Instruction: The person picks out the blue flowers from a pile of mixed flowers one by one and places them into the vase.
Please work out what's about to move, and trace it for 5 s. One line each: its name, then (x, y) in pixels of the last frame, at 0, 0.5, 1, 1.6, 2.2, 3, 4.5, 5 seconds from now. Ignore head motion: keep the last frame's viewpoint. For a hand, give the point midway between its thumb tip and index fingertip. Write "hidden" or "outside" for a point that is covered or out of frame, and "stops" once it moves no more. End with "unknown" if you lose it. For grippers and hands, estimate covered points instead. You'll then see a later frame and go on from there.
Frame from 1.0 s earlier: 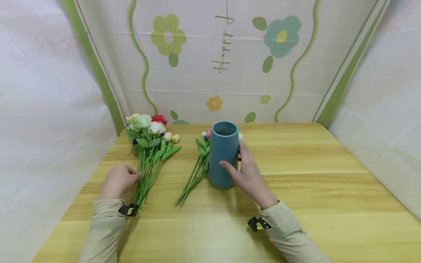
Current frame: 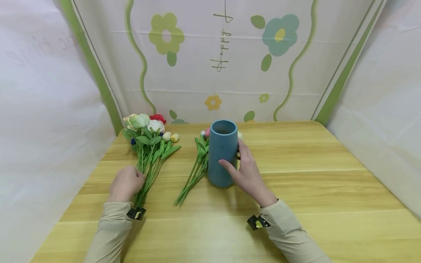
white rose: (151, 146) (151, 146) (152, 146) (151, 141) (158, 127) (203, 151) (201, 156) (201, 156)
left hand: (139, 181) (143, 180) (143, 180) (146, 177) (158, 162) (195, 180) (133, 176) (136, 182)

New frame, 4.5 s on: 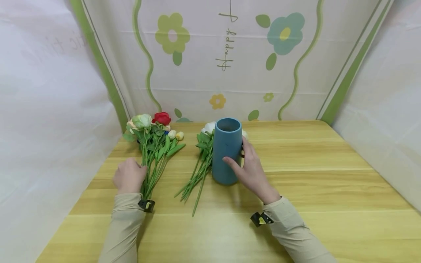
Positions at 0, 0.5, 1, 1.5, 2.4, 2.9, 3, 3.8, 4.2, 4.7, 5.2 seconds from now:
pale green rose: (144, 143) (143, 145) (141, 146) (140, 147) (134, 152) (135, 148) (136, 146) (147, 123) (176, 122) (204, 135) (210, 149)
left hand: (140, 173) (143, 179) (141, 178) (141, 177) (141, 177) (137, 175) (138, 173) (152, 154) (176, 159) (196, 172) (199, 181)

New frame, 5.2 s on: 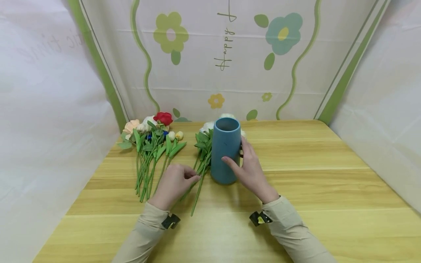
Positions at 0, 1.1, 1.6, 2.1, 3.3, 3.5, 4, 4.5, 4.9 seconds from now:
yellow tulip: (170, 156) (170, 156) (170, 156) (169, 157) (186, 144) (198, 135) (211, 156) (210, 159) hidden
left hand: (199, 180) (178, 174) (158, 177) (159, 182) (178, 168) (185, 165) (197, 177) (193, 177) (169, 179)

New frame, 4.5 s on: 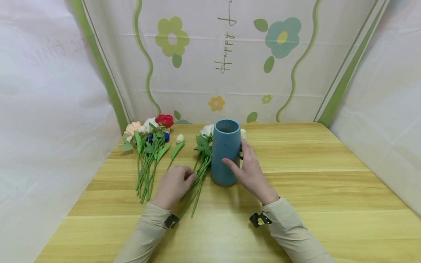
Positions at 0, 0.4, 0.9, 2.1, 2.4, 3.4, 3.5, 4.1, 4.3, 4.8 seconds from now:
white tulip: (172, 160) (172, 160) (172, 160) (177, 162) (176, 161) (182, 141) (183, 139) (188, 135) stops
left hand: (194, 178) (170, 179) (163, 182) (163, 187) (166, 185) (172, 168) (173, 166) (178, 164) stops

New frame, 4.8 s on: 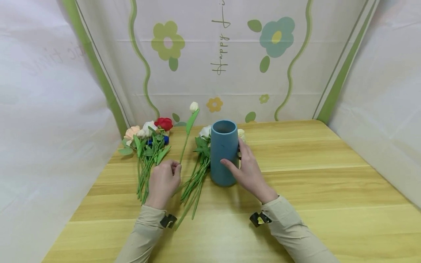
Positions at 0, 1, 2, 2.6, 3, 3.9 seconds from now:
white tulip: (186, 138) (210, 148) (208, 158) (206, 160) stops
left hand: (179, 167) (189, 170) (195, 174) (193, 169) (161, 156) (134, 178)

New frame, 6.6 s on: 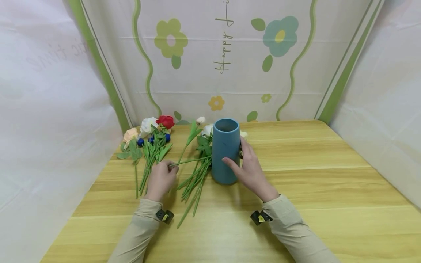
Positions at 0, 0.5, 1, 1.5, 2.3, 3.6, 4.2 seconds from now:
pale pink tulip: (185, 147) (187, 150) (189, 160) stops
left hand: (177, 168) (179, 173) (183, 181) (185, 181) (136, 166) (147, 180) (147, 176)

